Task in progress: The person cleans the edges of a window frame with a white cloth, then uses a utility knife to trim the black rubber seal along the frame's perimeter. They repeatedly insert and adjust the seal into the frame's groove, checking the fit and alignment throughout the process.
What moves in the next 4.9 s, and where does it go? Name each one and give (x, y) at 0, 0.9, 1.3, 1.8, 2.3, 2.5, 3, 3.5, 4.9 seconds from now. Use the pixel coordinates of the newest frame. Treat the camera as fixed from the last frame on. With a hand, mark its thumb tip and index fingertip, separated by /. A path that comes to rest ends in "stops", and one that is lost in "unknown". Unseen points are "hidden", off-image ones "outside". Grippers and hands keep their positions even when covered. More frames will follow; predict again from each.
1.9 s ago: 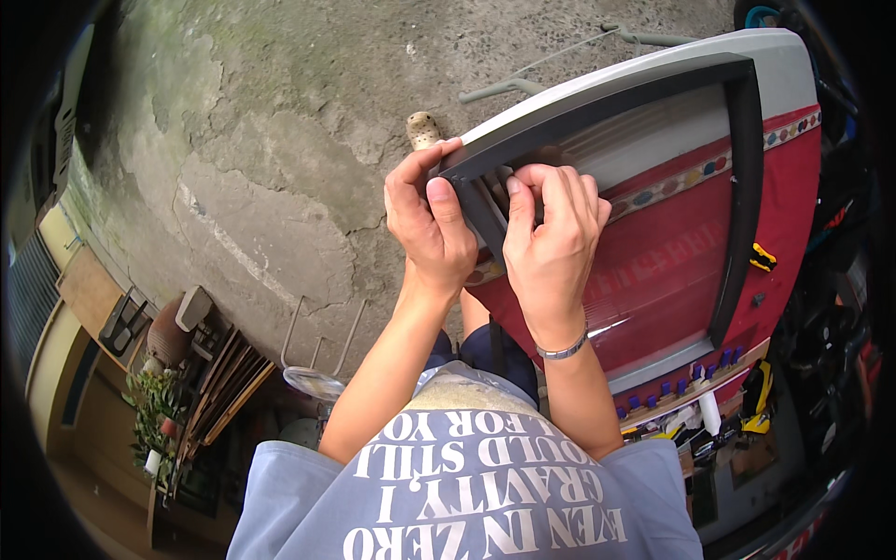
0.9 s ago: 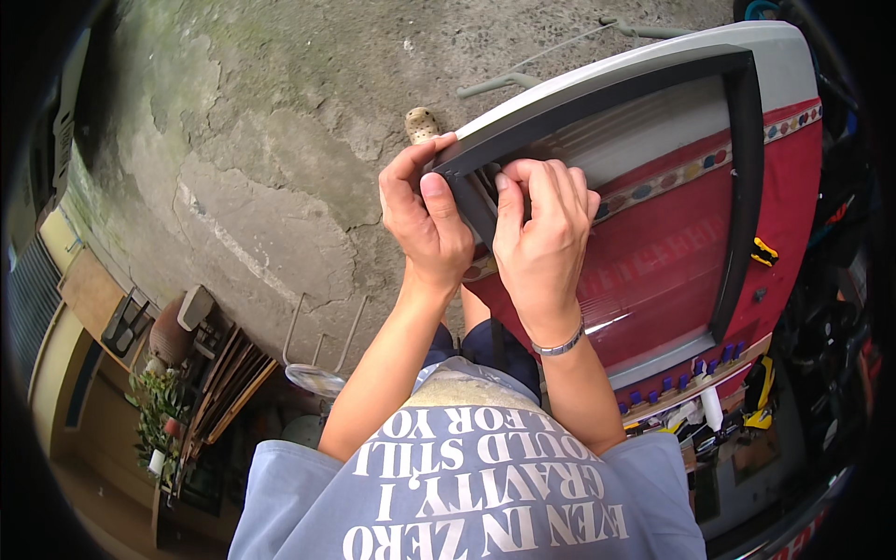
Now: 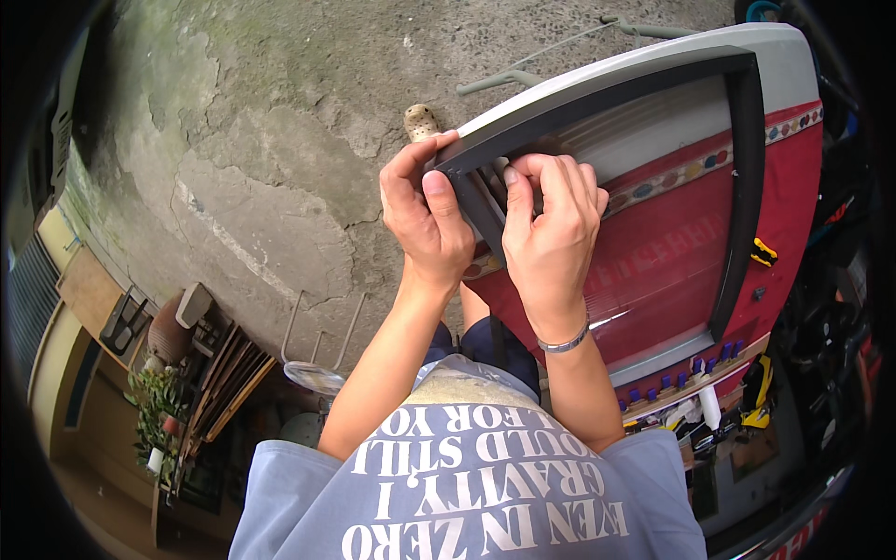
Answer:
loose metal cutter blade: (503, 167) (493, 171) (490, 173) (504, 168) (512, 164) (515, 161) (508, 164) (506, 165) (522, 155)
right hand: (510, 175)/(516, 173) (504, 176)/(511, 174) (504, 177)/(511, 175) (518, 173)/(525, 176) (529, 166)/(535, 167) (522, 168)/(531, 169) (516, 173)/(522, 173) (513, 172)/(521, 172) (531, 164)/(539, 167)

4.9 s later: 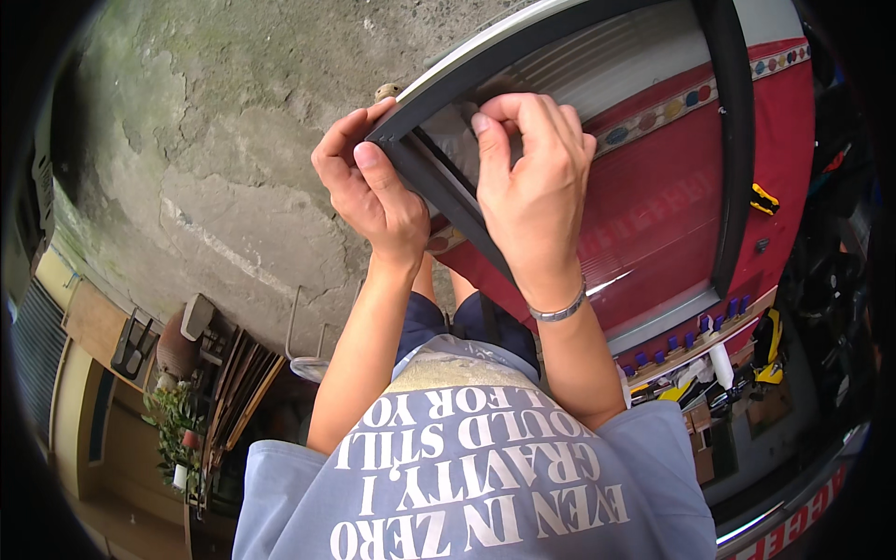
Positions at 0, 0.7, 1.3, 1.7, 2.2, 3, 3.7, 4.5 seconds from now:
loose metal cutter blade: (470, 113) (449, 126) (452, 124) (437, 135) (434, 137) (460, 126) (498, 307) (366, 296)
left hand: (363, 145)/(357, 115) (362, 146)/(358, 117) (367, 144)/(360, 115) (368, 146)/(360, 115) (367, 143)/(359, 115) (364, 146)/(358, 116) (298, 189)/(303, 158) (274, 208)/(269, 187)
right hand: (482, 121)/(491, 123) (462, 131)/(471, 131) (465, 129)/(474, 129) (451, 141)/(457, 138) (449, 141)/(458, 141) (476, 131)/(485, 130) (508, 298)/(517, 288) (377, 296)/(386, 289)

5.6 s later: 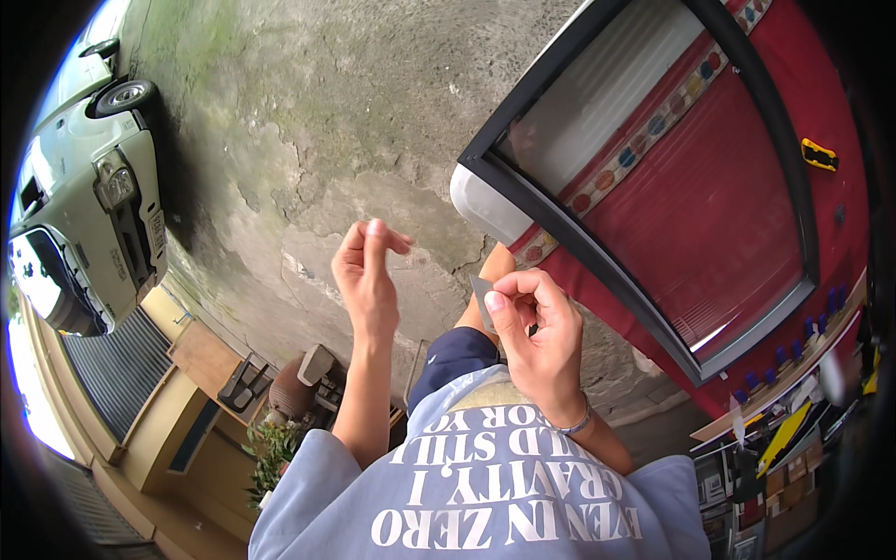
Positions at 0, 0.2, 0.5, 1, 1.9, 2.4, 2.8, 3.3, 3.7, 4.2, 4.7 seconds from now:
black picture frame with glass pane: (669, 179) (669, 179) (669, 179) (669, 179) (669, 179) (669, 179) (685, 192) (662, 187) (715, 226) (816, 415) (816, 451)
loose metal cutter blade: (483, 295) (485, 314) (519, 310) hidden hidden hidden (825, 247) stops
left hand: (384, 227)/(395, 234) (357, 213)/(359, 227) (349, 195)/(352, 204) (420, 188)/(407, 158) (474, 201)/(454, 205) (411, 83)/(425, 84) (528, 28)/(511, 43) (543, 19)/(517, 46) outside/(523, 41) unknown
right hand: (490, 296)/(497, 296) (491, 309)/(501, 308) (527, 312)/(535, 312) (535, 335)/(538, 330) (531, 338)/(533, 330) (677, 335)/(680, 337) (829, 248)/(827, 245) (746, 313)/(735, 324) (772, 409)/(774, 405) unknown

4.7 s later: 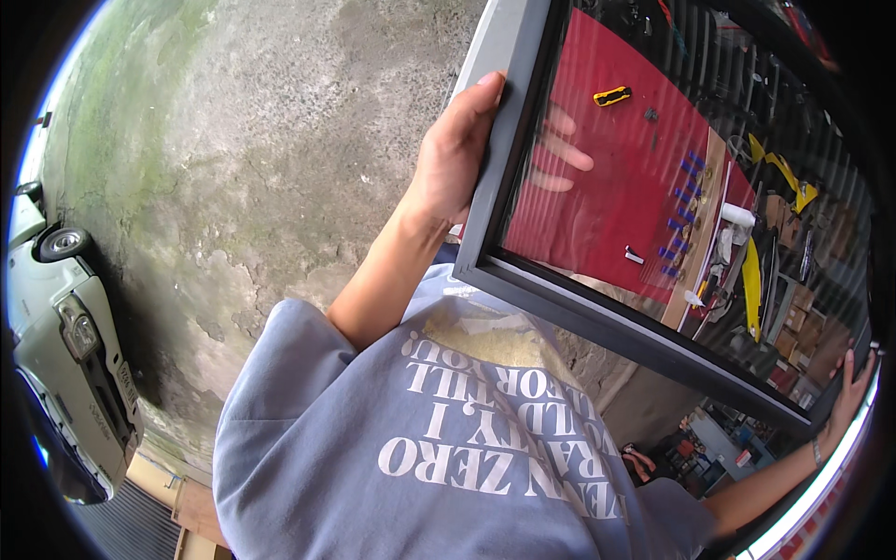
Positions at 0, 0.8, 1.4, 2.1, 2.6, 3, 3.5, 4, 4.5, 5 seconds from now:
black picture frame with glass pane: (686, 210) (692, 203) (694, 202) (661, 200) (518, 189) (527, 176) stops
loose metal cutter blade: (655, 143) (655, 143) (655, 143) (655, 143) (655, 143) (655, 143) (655, 143) (667, 147) (459, 148) (437, 161)
left hand: (482, 71)/(559, 86) (438, 46)/(549, 46) (452, 49)/(560, 57) (428, 64)/(511, 74) (388, 125)/(393, 141) (417, 106)/(407, 128) (576, 111)/(583, 123) (661, 165)/(664, 192) (575, 196)/(577, 225) (394, 243)/(412, 244)

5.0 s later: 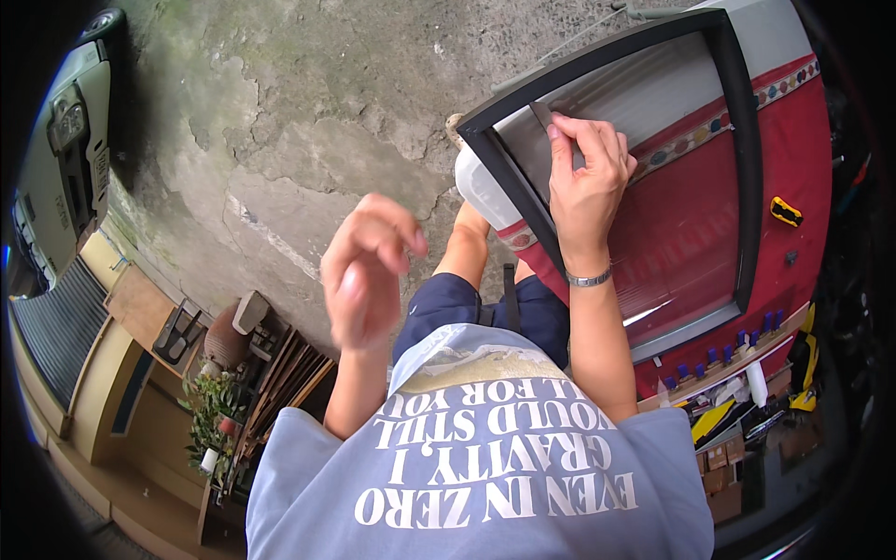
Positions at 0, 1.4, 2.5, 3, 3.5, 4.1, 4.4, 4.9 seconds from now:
loose metal cutter blade: (542, 115) (523, 123) (535, 119) (534, 119) (521, 126) (511, 132) stops
left hand: (355, 276)/(400, 266) (492, 200)/(462, 177) stops
right hand: (558, 127)/(556, 118) (537, 143)/(535, 134) (544, 140)/(541, 130) (545, 140)/(541, 130) (532, 145)/(528, 135) (523, 150)/(519, 141) stops

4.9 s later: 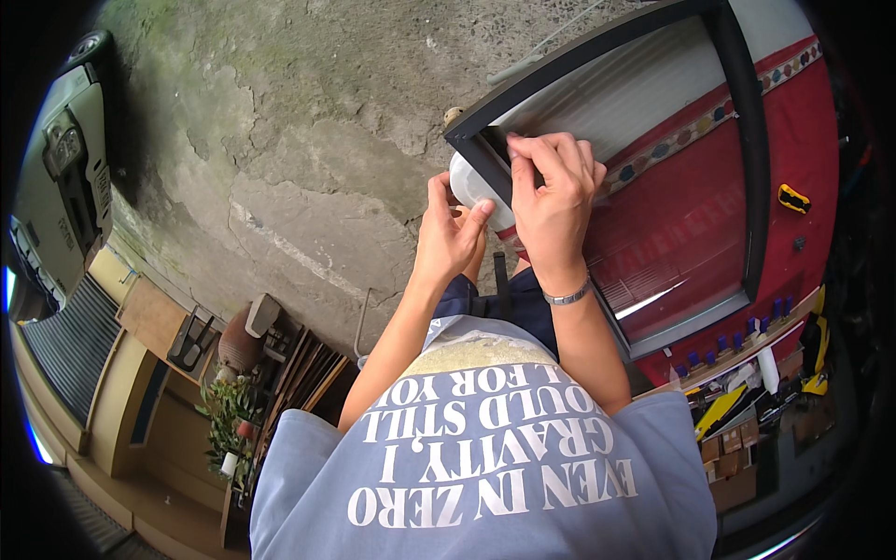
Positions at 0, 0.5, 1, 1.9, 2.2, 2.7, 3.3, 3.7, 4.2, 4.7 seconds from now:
loose metal cutter blade: (500, 137) (505, 131) (673, 195) (653, 433) (652, 418) (650, 396) (653, 412) (659, 415) (703, 421) (716, 443)
yellow and black utility knife: (794, 199) (794, 199) (794, 199) (794, 199) (794, 199) (794, 199) (785, 174) (791, 182) (698, 431) (697, 470)
left hand: (492, 202)/(462, 177) (492, 201)/(463, 177) (478, 196)/(456, 177) (623, 403)/(615, 390) (583, 371)/(583, 363) (683, 343)/(676, 332) (762, 176)/(773, 155) (774, 171)/(780, 155) (701, 402)/(683, 404) (694, 444)/(685, 442)
right hand: (519, 150)/(515, 140) (527, 148)/(520, 137) (674, 210)/(679, 200) (651, 439)/(651, 433) (629, 419)/(629, 417) (652, 401)/(650, 398) (655, 418)/(650, 415) (659, 421)/(656, 417) (700, 425)/(699, 423) (714, 447)/(714, 445)

